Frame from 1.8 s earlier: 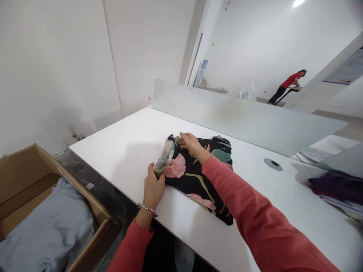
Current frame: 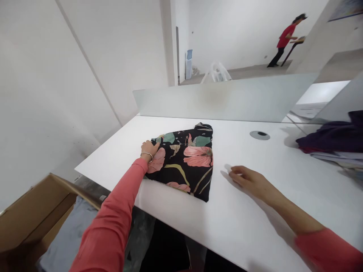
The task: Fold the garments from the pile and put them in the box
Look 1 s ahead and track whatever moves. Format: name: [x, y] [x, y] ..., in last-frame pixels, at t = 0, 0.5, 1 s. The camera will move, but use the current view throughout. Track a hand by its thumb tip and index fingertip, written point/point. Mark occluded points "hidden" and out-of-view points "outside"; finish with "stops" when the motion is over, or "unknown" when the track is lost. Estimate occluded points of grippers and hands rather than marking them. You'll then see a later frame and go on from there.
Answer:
left hand: [160, 145]/[153, 144] [167, 151]/[155, 147] [164, 146]/[162, 146]
right hand: [229, 173]/[230, 173] [201, 147]/[209, 149] [199, 148]/[199, 146]

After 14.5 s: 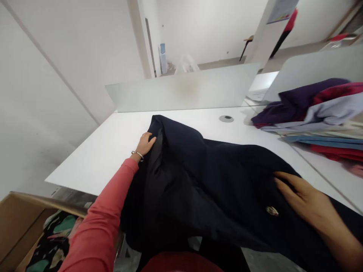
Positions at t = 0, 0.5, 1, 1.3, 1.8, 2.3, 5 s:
navy blazer with gold buttons: [204, 193] [206, 185] [196, 181] [193, 185] [192, 193] [202, 174] [181, 170]
left hand: [155, 138]/[154, 135] [157, 139]/[155, 138] [144, 145]/[142, 145] [134, 161]/[133, 157] [131, 157]/[130, 160] [118, 113]/[121, 116] [106, 132]/[107, 131]
right hand: [274, 182]/[272, 176] [283, 178]/[276, 175] [286, 178]/[283, 165] [211, 190]/[213, 156] [223, 153]/[218, 153] [356, 63]/[336, 64] [225, 151]/[230, 153]

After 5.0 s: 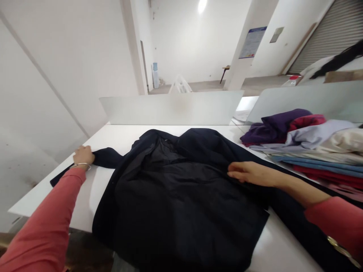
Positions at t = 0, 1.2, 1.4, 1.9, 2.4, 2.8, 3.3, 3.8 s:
navy blazer with gold buttons: [181, 193] [194, 170] [193, 173] [190, 184] [183, 181] [197, 194] [213, 200] [188, 201]
left hand: [99, 147]/[99, 146] [185, 167]/[184, 155] [185, 166]/[184, 153] [207, 171]/[209, 162] [266, 187]/[261, 186] [313, 166]/[307, 169] [176, 231]/[173, 200] [139, 169]/[136, 165]
right hand: [225, 172]/[230, 175] [232, 127]/[231, 128] [233, 138]/[231, 135] [321, 175]/[309, 155] outside [343, 199]/[362, 174] outside/[342, 248] outside

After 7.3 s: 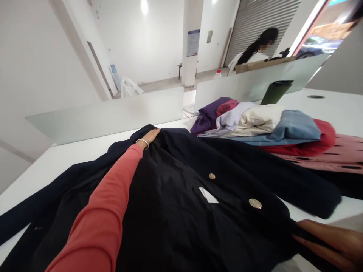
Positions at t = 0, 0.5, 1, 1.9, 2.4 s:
navy blazer with gold buttons: [170, 204] [165, 200] [157, 200] [144, 186] [139, 201]
left hand: [159, 131]/[160, 131] [144, 134]/[146, 132] [118, 149]/[114, 142] [85, 162]/[84, 159] [22, 250]/[25, 246]

